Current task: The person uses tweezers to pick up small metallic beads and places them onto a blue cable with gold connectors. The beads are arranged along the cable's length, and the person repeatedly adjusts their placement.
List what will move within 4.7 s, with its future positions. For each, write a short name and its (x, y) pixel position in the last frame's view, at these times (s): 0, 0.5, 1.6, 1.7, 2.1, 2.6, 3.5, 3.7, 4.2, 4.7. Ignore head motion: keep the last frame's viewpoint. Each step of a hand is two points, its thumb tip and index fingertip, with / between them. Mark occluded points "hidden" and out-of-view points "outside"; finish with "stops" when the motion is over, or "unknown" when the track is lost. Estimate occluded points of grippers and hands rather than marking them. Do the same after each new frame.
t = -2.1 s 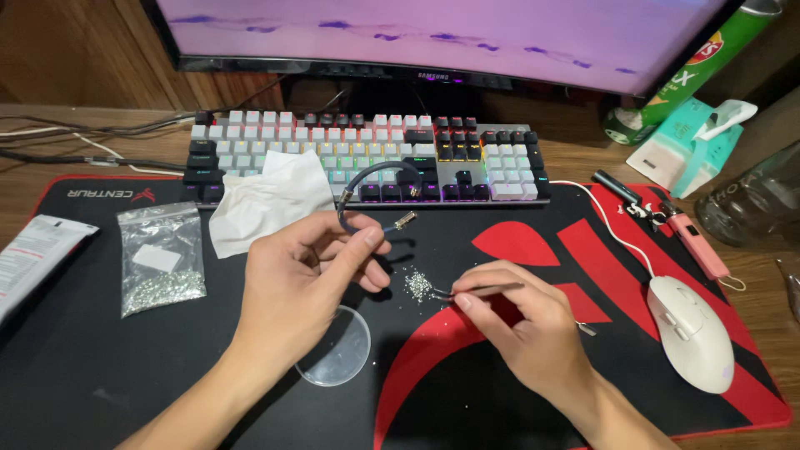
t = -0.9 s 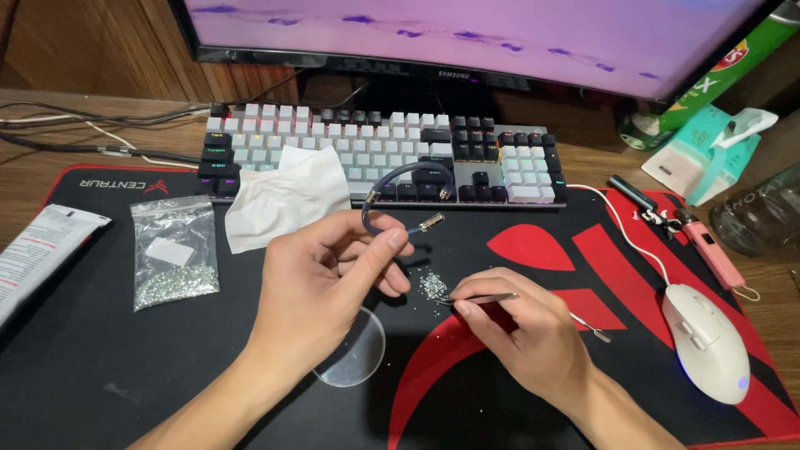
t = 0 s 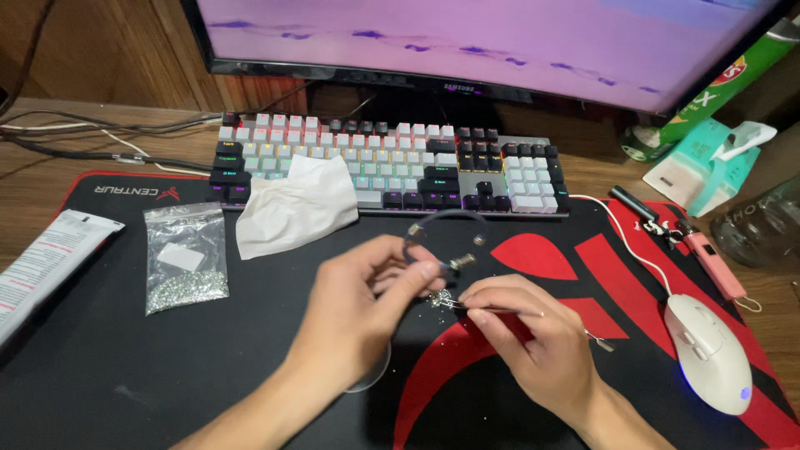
blue cable with gold connectors: (421, 221) (423, 212) (410, 201) (409, 202) (409, 206) (395, 203) (388, 190) stops
metal tweezers: (498, 310) (502, 316) (487, 306) (496, 299) (495, 313) (482, 299) (522, 298) (509, 307) (501, 311) (497, 309)
left hand: (435, 269)/(433, 272) (435, 269)/(434, 274) (423, 252)/(425, 258) (421, 251)/(423, 258) (426, 262)/(427, 271) (423, 258)/(425, 272) (411, 246)/(417, 257) stops
right hand: (478, 310)/(469, 309) (484, 315)/(473, 310) (467, 310)/(460, 313) (477, 302)/(469, 305) (485, 315)/(477, 308) (500, 317)/(491, 310) (501, 301)/(494, 309) (489, 309)/(484, 307) (480, 315)/(473, 315) (478, 312)/(473, 315)

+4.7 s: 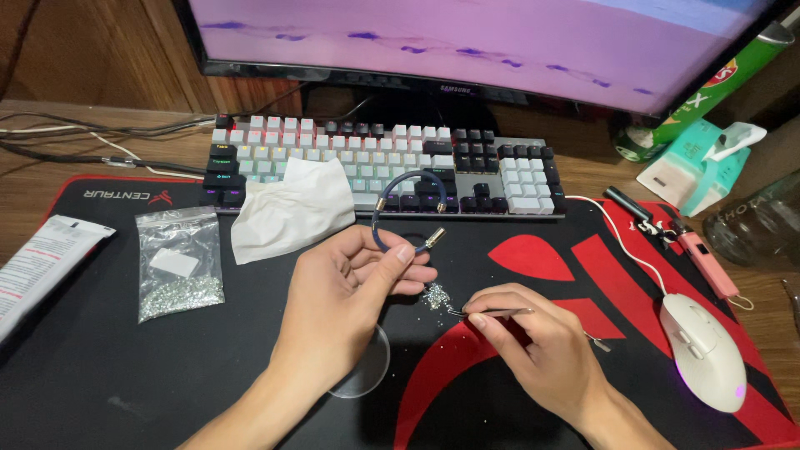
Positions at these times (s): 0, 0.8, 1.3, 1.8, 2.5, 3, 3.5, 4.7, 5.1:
blue cable with gold connectors: (385, 193) (387, 192) (348, 159) (303, 129) (309, 132) (313, 134) (312, 134) (368, 174) (364, 175)
metal tweezers: (496, 312) (494, 315) (481, 328) (376, 332) (370, 331) (368, 332) (371, 334) (520, 321) (490, 329)
left hand: (410, 248)/(411, 257) (411, 249)/(413, 256) (378, 217)/(383, 221) (341, 189)/(345, 199) (346, 192)/(354, 200) (348, 193)/(356, 201) (349, 194)/(355, 204) (391, 231)/(397, 241) (389, 232)/(392, 238)
right hand: (478, 316)/(472, 319) (477, 317)/(468, 316) (460, 333)/(449, 327) (359, 335)/(354, 333) (354, 334)/(349, 333) (355, 335)/(348, 333) (355, 337)/(348, 334) (499, 320)/(490, 337) (472, 330)/(464, 332)

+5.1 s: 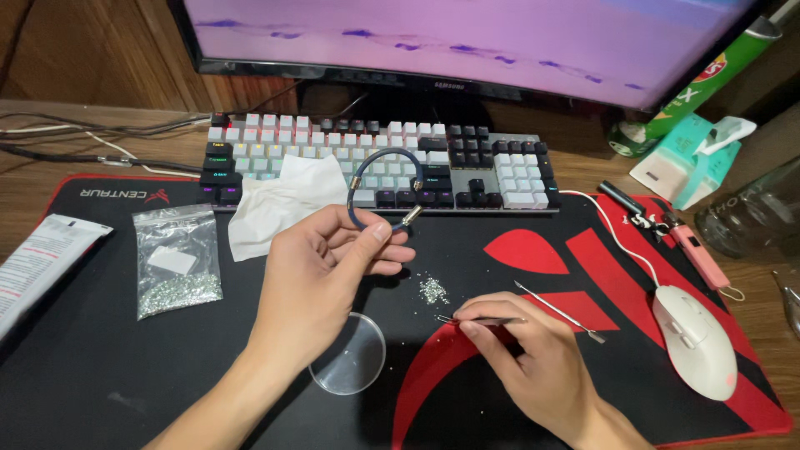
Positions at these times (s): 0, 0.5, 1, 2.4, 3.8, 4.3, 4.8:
blue cable with gold connectors: (360, 170) (359, 168) (297, 129) (306, 130) (313, 131) stops
metal tweezers: (486, 321) (484, 322) (387, 331) (370, 325) (375, 343) (365, 334) (368, 334)
left hand: (385, 227)/(388, 232) (384, 226)/(387, 232) (336, 188)/(340, 196) (340, 189)/(351, 196) (346, 192)/(354, 198) stops
right hand: (468, 323)/(461, 325) (466, 324)/(457, 327) (372, 334)/(365, 331) (349, 331)/(346, 327) (357, 342)/(351, 335) (348, 335)/(344, 330) (346, 338)/(343, 329)

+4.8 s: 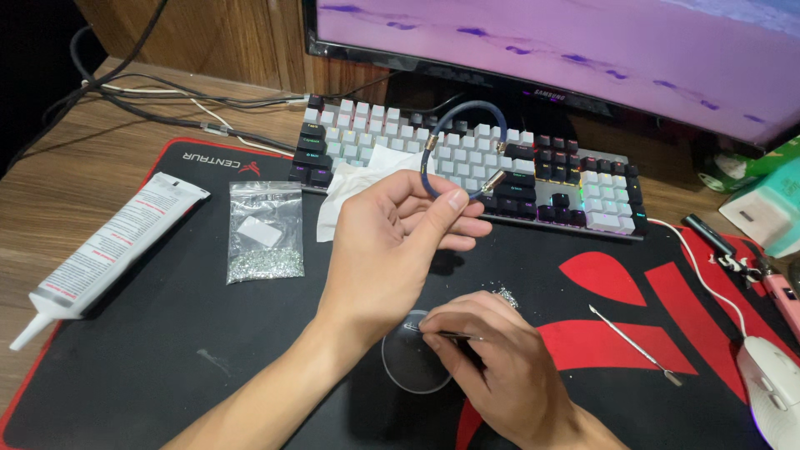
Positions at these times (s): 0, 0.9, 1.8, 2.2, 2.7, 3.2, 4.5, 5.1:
blue cable with gold connectors: (436, 130) (436, 128) (435, 128) (435, 128) (435, 127) (445, 135) (511, 296) (550, 330)
metal tweezers: (450, 335) (449, 334) (451, 340) (451, 341) (452, 341) (577, 304) (651, 364) (629, 360)
left hand: (461, 193)/(461, 201) (461, 194)/(463, 199) (459, 193)/(460, 200) (460, 193)/(460, 200) (460, 192)/(461, 199) (470, 199)/(470, 212) (512, 253)/(506, 242) (523, 274)/(523, 265)
right hand: (428, 335)/(425, 326) (430, 337)/(424, 328) (432, 343)/(424, 333) (430, 343)/(424, 334) (433, 342)/(425, 338) (546, 295)/(536, 301) (622, 326)/(624, 322) (606, 330)/(595, 324)

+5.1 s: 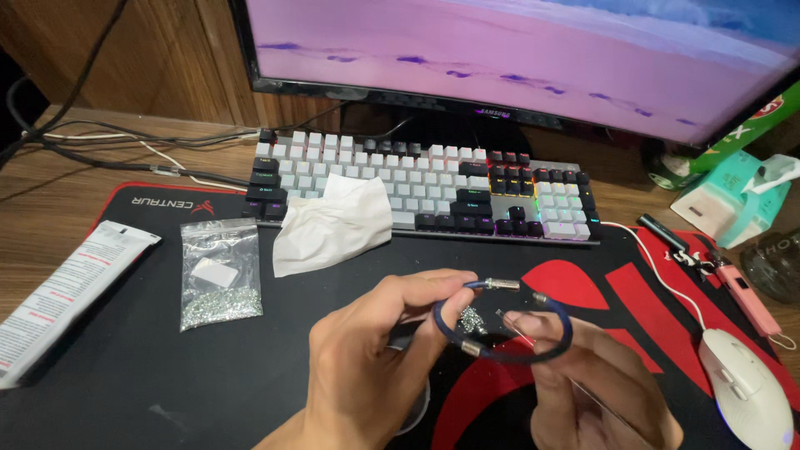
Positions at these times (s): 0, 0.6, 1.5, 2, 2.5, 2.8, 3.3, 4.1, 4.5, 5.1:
blue cable with gold connectors: (490, 355) (507, 335) (498, 343) (518, 342) (516, 356) (512, 343) (483, 347) (474, 421) stops
metal tweezers: (569, 378) (560, 403) (565, 290) (588, 330) (591, 353) (595, 380) (583, 377) (564, 372) (580, 423) (573, 417)
left hand: (460, 300)/(461, 290) (479, 325)/(466, 317) (438, 313)/(453, 280) (475, 309)/(466, 297) (469, 332)/(494, 276) (467, 310)/(468, 257) (464, 306)/(457, 246) (513, 392)/(503, 305) stops
right hand: (545, 349)/(537, 343) (516, 360)/(527, 351) (555, 297)/(538, 285) (554, 308)/(545, 308) (561, 335)/(548, 328) (554, 345)/(551, 341) (484, 416)/(488, 402) (587, 395)/(576, 380) (546, 394)/(555, 383) (534, 391)/(541, 371)

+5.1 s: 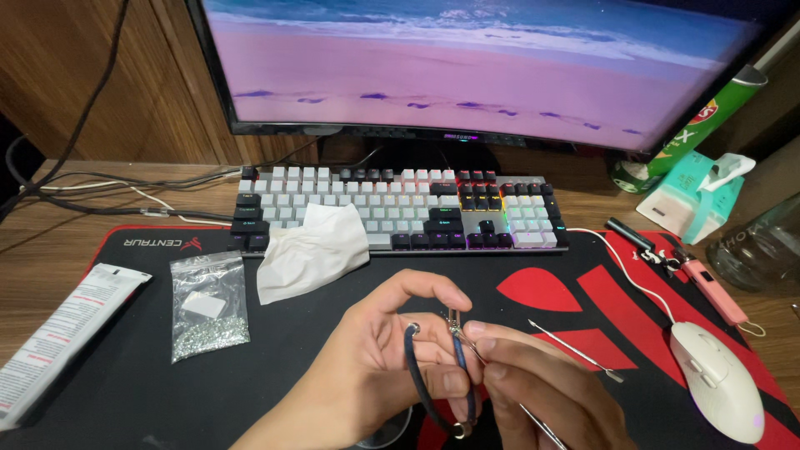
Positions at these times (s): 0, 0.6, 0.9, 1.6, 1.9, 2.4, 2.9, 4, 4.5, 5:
blue cable with gold connectors: (434, 414) (437, 414) (440, 413) (437, 410) (457, 405) (455, 398) (453, 394) (438, 394) (428, 394) (393, 383)
metal tweezers: (520, 405) (518, 407) (520, 407) (527, 409) (561, 392) (544, 400) (532, 396) (528, 393) (523, 396) (569, 402)
left hand: (470, 389)/(464, 309) (474, 390)/(467, 312) (478, 390)/(470, 312) (479, 395)/(473, 315) (464, 358)/(480, 318) (474, 366)/(478, 318) (471, 352)/(477, 317) (465, 346)/(470, 320) (463, 347)/(469, 323) (457, 337)/(460, 320)
right hand: (487, 385)/(490, 366) (487, 390)/(500, 376) (489, 388)/(498, 375) (494, 390)/(500, 375) (530, 374)/(522, 358) (512, 369)/(502, 370) (506, 360)/(493, 367) (500, 355)/(479, 356) (490, 358)/(476, 353) (556, 399)/(543, 379)

